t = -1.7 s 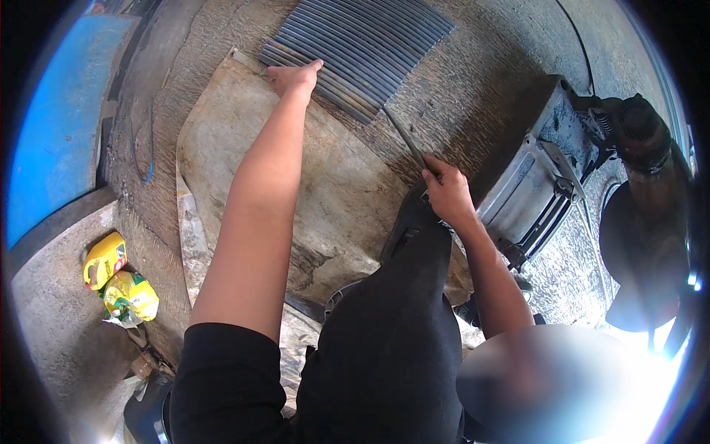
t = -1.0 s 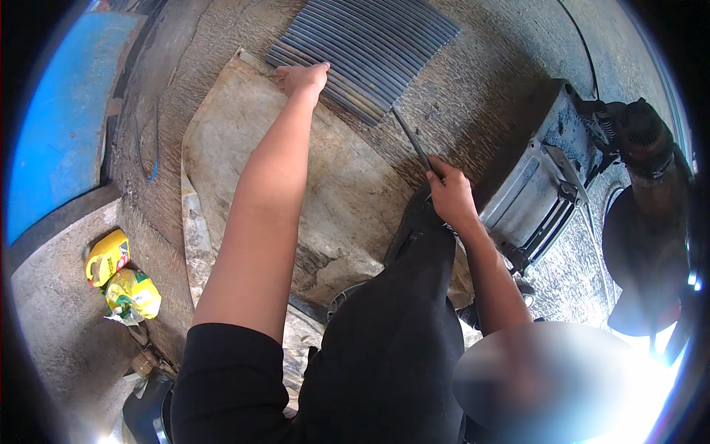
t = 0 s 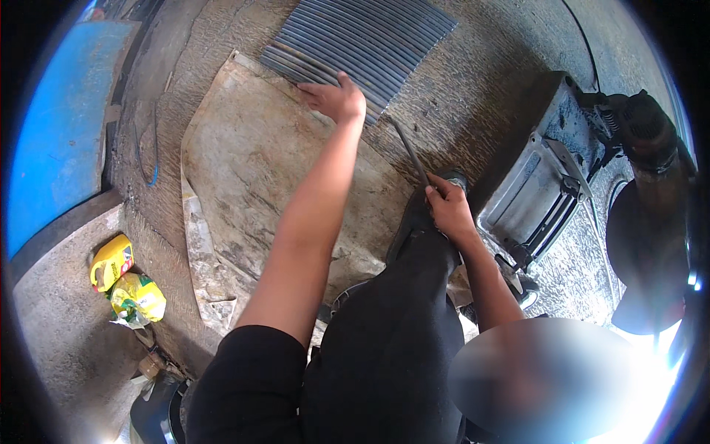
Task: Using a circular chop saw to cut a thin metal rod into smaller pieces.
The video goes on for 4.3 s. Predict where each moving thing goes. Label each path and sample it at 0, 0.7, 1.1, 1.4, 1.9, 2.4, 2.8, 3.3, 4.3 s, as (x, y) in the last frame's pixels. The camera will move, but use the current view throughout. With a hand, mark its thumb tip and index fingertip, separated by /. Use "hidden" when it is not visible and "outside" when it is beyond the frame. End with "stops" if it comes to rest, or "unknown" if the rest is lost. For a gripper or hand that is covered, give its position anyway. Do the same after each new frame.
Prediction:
short metal rod: (419, 166) (430, 164) (434, 155) (442, 151) (558, 227) (528, 222) (510, 204) (524, 205) (524, 209)
red circular chop saw: (615, 189) (615, 189) (615, 189) (615, 189) (615, 189) (615, 189) (619, 172) (614, 164) (608, 150)
left hand: (341, 74)/(296, 85) (315, 83)/(304, 80) (316, 85)/(306, 81) (351, 88)/(339, 73) (563, 235)/(566, 222) (523, 221)/(526, 213) (500, 207)/(512, 198) (505, 210)/(527, 200) (503, 216)/(528, 201)
right hand: (428, 190)/(428, 180) (438, 190)/(439, 179) (445, 182)/(447, 167) (451, 181)/(453, 174) (557, 254)/(548, 242) (520, 255)/(508, 253) (513, 253)/(508, 250) (504, 251)/(503, 248) (496, 245)/(493, 243)

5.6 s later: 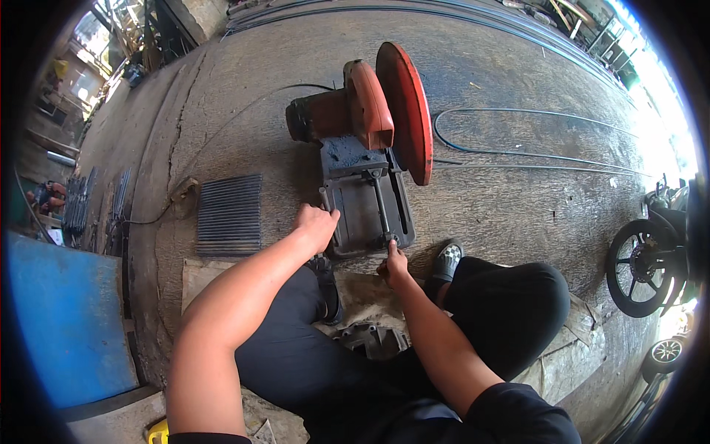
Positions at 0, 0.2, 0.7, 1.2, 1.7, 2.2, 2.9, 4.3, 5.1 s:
short metal rod: (328, 215) (328, 215) (329, 215) (330, 217) (328, 219) (323, 207) (325, 204) (325, 204) (304, 210)
red circular chop saw: (364, 131) (364, 132) (365, 131) (363, 132) (360, 108) stops
long thin metal rod: (516, 166) (516, 166) (516, 166) (516, 166) (516, 166) (498, 158) (485, 153) (498, 167) (479, 164)
left hand: (320, 234)/(329, 215) (319, 234)/(328, 215) (320, 235)/(329, 215) (325, 235)/(329, 217) (321, 236)/(329, 218) (321, 232)/(322, 211) (330, 230)/(326, 208) (330, 231)/(324, 209) (295, 217)/(299, 206)
right hand: (392, 239)/(388, 248) (392, 241)/(389, 249) (393, 241)/(388, 255) (442, 168)/(460, 158) (406, 84)/(419, 82) (415, 167)/(414, 163) (394, 172)/(391, 173) (440, 178)/(438, 173) (411, 180)/(407, 176)

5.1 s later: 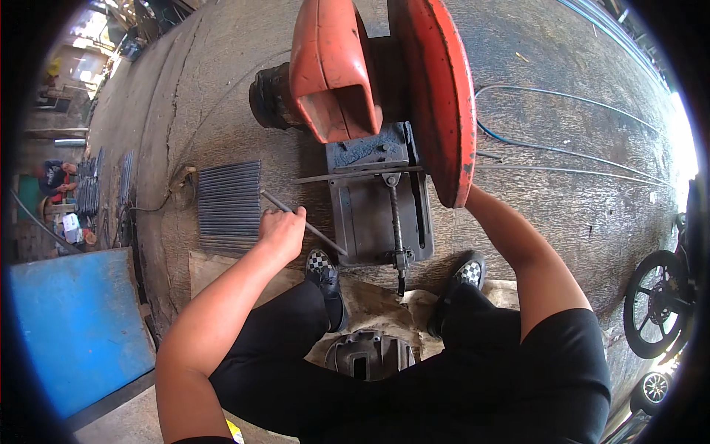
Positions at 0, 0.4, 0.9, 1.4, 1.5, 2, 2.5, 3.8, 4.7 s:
short metal rod: (302, 222) (293, 209) (322, 177) (337, 175) (337, 175) (353, 184) (343, 181) (352, 178) (355, 176)
long thin metal rod: (521, 168) (519, 168) (517, 168) (519, 168) (519, 168) (516, 167) (514, 168) (521, 167) (529, 182)
left hand: (291, 233)/(296, 216) (289, 209)/(280, 205) (308, 171)/(301, 179) (320, 176)/(316, 179) (320, 178)/(315, 180) (323, 188)/(311, 192) (325, 178)/(320, 183) (324, 176)/(326, 180) (329, 177)/(326, 181)
right hand: (438, 173)/(432, 167) (454, 169)/(452, 169) (449, 173)/(445, 169) (452, 174)/(446, 168) (452, 175)/(446, 169) (450, 177)/(445, 171) (445, 172)/(439, 167) (463, 169)/(455, 168) (461, 170)/(458, 170)

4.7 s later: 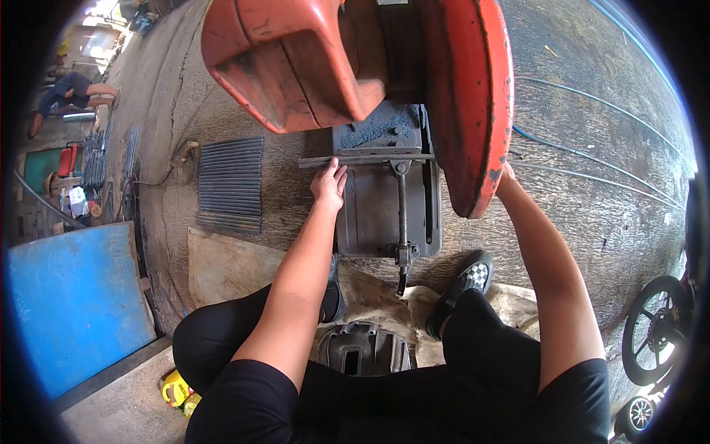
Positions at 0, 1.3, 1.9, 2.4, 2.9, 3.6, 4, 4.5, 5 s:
red circular chop saw: (383, 89) (382, 75) (391, 149) (400, 170) (400, 184) (388, 172) (379, 156) (383, 157) (379, 163)
long thin metal rod: (549, 184) (563, 202) stops
left hand: (335, 158)/(332, 162) (340, 154)/(338, 159) (342, 153)/(341, 157) (345, 157)/(341, 154) (346, 168)/(341, 153) (343, 170)/(349, 154) (329, 160)/(328, 146) (316, 156)/(313, 146) (343, 171)/(338, 162)
right hand: (478, 162)/(474, 162) outside (465, 130)/(489, 79) (456, 209)/(485, 178) (446, 215)/(479, 191) (432, 215)/(471, 199) (414, 225)/(458, 206) (411, 233)/(454, 207) (423, 222)/(463, 203)

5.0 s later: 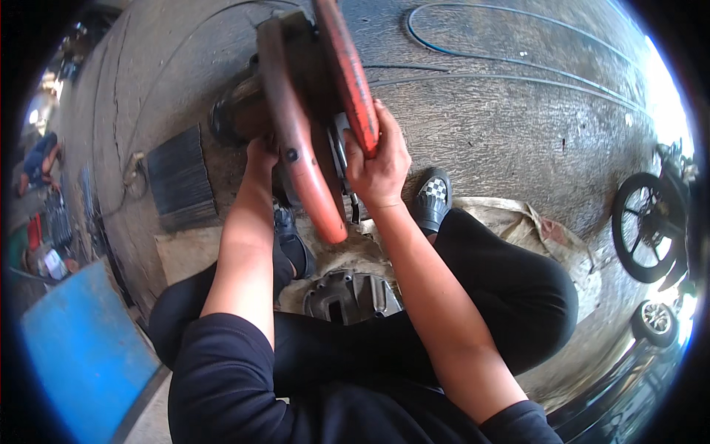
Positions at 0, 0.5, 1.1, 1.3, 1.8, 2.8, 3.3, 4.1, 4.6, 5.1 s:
short metal rod: hidden (254, 162) (238, 185) stops
red circular chop saw: (302, 105) (300, 110) (287, 108) (285, 128) (307, 102) stops
left hand: (279, 132)/(273, 126) (236, 184)/(230, 185) (360, 153)/(341, 124) (358, 152)/(359, 139) (351, 153)/(353, 144) (353, 154)/(356, 150) stops
right hand: (346, 135)/(378, 104) (359, 124)/(383, 101) (359, 121)/(384, 102) (425, 154)/(428, 160) (358, 197)/(362, 198) (361, 205)/(364, 191) (354, 204)/(366, 192) (356, 190)/(364, 187) (358, 204)/(367, 190) (353, 198)/(365, 187)

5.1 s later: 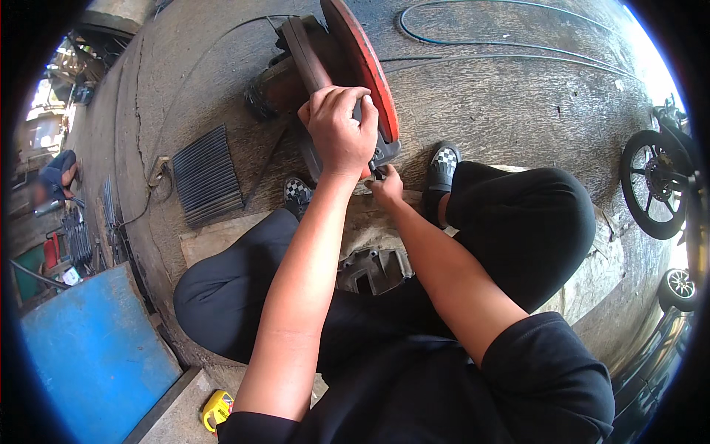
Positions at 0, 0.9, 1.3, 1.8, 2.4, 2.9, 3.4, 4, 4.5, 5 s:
red circular chop saw: (325, 85) (324, 84) (324, 83) (324, 83) (323, 84) (323, 83) (324, 83) (323, 84) (326, 84) (348, 85)
left hand: (367, 99)/(368, 97) (367, 100)/(367, 96) (366, 100)/(366, 95) (365, 100)/(366, 95) (365, 100)/(367, 95) (365, 100)/(367, 95) (365, 99)/(367, 95) (352, 102)/(314, 79) (340, 140)/(312, 132) (359, 178)/(367, 176)
right hand: (372, 179)/(382, 169) (373, 173)/(375, 170) (374, 176)/(382, 170) (381, 178)/(383, 164) (376, 179)/(382, 164) (378, 178)/(388, 164) (382, 161)/(384, 167) (365, 172)/(376, 171) (374, 173)/(372, 175) (398, 155)/(394, 164)

